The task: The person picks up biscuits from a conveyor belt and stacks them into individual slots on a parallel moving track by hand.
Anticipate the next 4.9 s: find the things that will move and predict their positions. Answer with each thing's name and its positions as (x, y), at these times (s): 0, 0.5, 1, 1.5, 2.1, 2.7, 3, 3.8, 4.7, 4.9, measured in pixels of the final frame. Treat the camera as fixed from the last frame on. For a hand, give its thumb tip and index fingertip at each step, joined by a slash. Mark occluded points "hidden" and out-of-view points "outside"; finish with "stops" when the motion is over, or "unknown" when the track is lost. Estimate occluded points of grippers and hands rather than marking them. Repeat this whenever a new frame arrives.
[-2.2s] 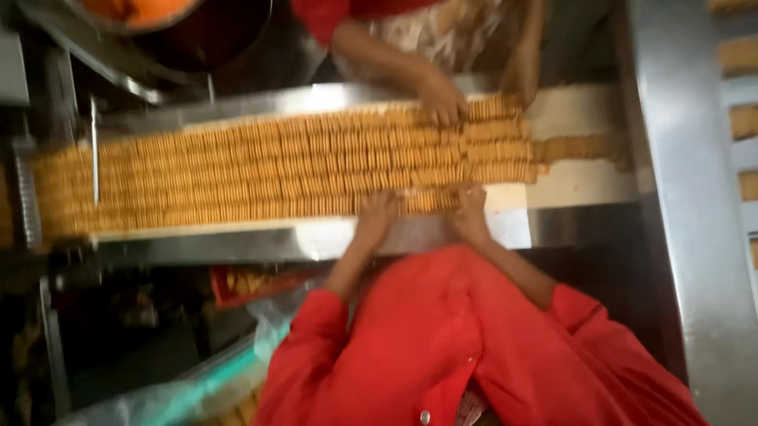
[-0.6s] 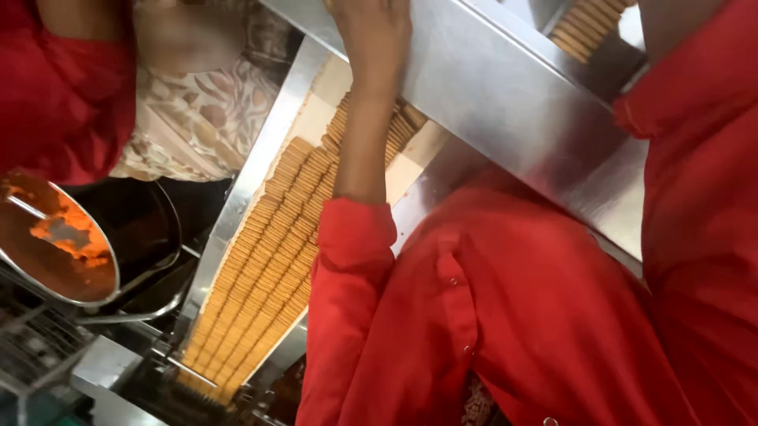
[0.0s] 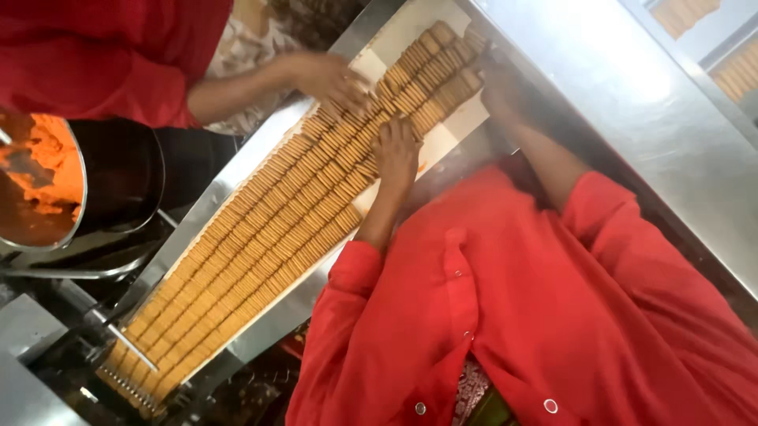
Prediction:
stack of golden biscuits: (448, 99) (436, 118) (637, 57) outside hidden hidden hidden hidden hidden hidden
stack of golden biscuits: hidden hidden hidden hidden hidden (401, 128) (410, 130) outside hidden hidden
left hand: (421, 145)/(405, 117) (416, 133)/(418, 104) (599, 94)/(638, 19) outside (461, 121)/(452, 87) (381, 156)/(372, 142) (403, 158)/(386, 130) (695, 84)/(753, 36) (166, 331)/(110, 295) (179, 281)/(160, 243)
right hand: (492, 75)/(482, 42) (443, 129)/(436, 104) (646, 60)/(652, 44) outside (542, 169)/(525, 164) (435, 121)/(415, 93) (440, 118)/(420, 91) outside (563, 20)/(542, 14) (547, 115)/(529, 109)

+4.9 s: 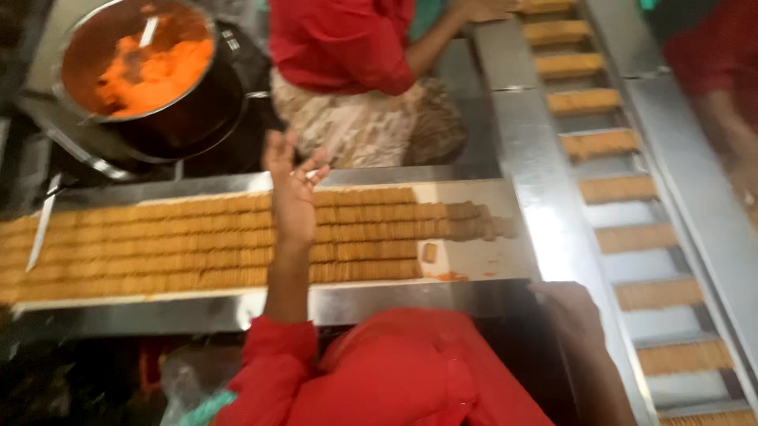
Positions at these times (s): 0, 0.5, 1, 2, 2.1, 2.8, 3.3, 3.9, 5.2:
stack of golden biscuits: hidden hidden (434, 265) (435, 261) (437, 258) (591, 241) (587, 241) (589, 246) (643, 261)
left hand: (275, 154)/(275, 130) (295, 168)/(285, 156) (343, 169)/(338, 152) (410, 265)/(416, 253) (417, 259)/(424, 244) (571, 256)/(597, 226) (575, 261)/(597, 226) (571, 264)/(593, 229) (595, 265)/(624, 236)
right hand: (545, 296)/(537, 285) (579, 289)/(572, 292) (601, 295)/(599, 302) (454, 269)/(459, 247) (450, 275)/(452, 250) (579, 266)/(618, 232) (572, 263)/(611, 230) (578, 261)/(614, 234) (616, 274)/(661, 251)

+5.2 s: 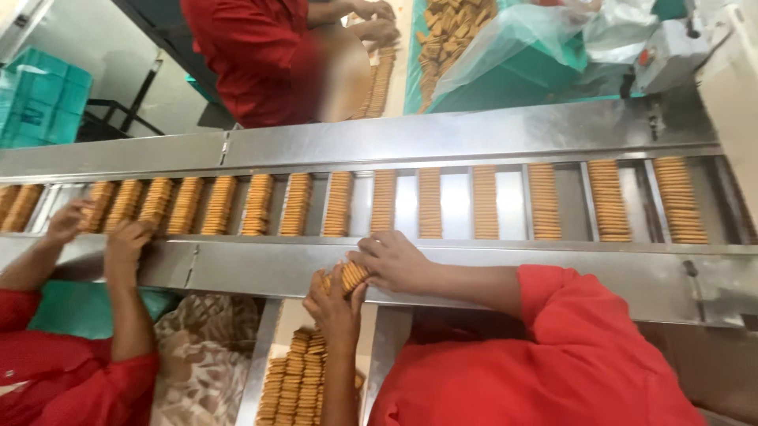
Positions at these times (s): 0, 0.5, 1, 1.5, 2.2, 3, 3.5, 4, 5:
stack of golden biscuits: (349, 276) (346, 285) (358, 283) (340, 282) (203, 231) hidden hidden hidden hidden
stack of golden biscuits: hidden hidden hidden hidden hidden (341, 358) (360, 362) (328, 338) (353, 272)
left hand: (364, 286)/(340, 265) (363, 294)/(339, 274) (361, 306)/(338, 280) (353, 300)/(332, 270) (207, 261)/(189, 251) (354, 372)/(320, 358) (365, 391)/(339, 380) (339, 352)/(313, 334) (357, 287)/(340, 260)
right hand: (367, 281)/(348, 253) (369, 290)/(350, 262) (378, 284)/(357, 261) (362, 281)/(336, 261) (222, 213)/(193, 209) (363, 341)/(347, 340) (363, 341)/(353, 332) (362, 332)/(329, 311) (373, 282)/(352, 249)

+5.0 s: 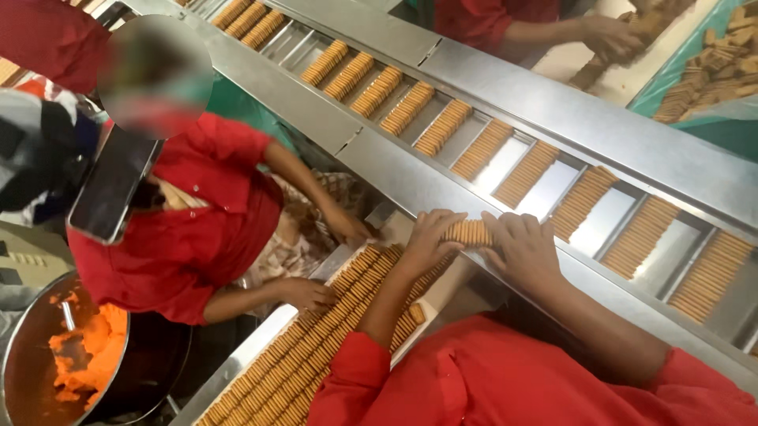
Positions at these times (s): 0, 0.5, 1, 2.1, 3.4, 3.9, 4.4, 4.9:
stack of golden biscuits: (470, 233) (466, 231) (433, 181) hidden hidden hidden hidden hidden
stack of golden biscuits: hidden hidden hidden hidden (445, 222) (380, 88) (354, 69) hidden
left hand: (462, 248)/(463, 215) (463, 246)/(461, 213) (433, 199)/(424, 170) (376, 158)/(373, 145) (443, 233)/(442, 207) (376, 104)/(363, 85) (337, 97)/(333, 83) (393, 245)/(376, 225)
right hand: (484, 254)/(486, 214) (482, 249)/(482, 211) (448, 196)/(443, 166) (427, 144)/(419, 138) (457, 239)/(448, 209) (393, 99)/(380, 75) (376, 49)/(364, 41) (440, 203)/(433, 204)

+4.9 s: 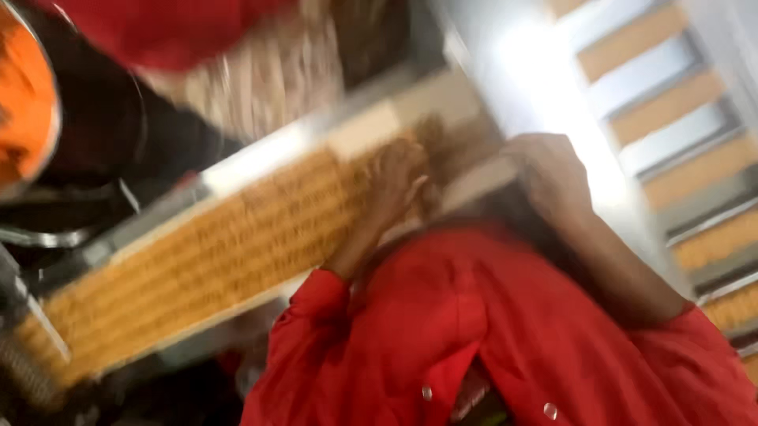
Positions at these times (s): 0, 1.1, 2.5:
left hand: (424, 179)/(416, 147) (510, 121)/(529, 77) (408, 206)/(405, 185)
right hand: (512, 165)/(501, 160) (545, 121)/(553, 79) (450, 195)/(440, 171)

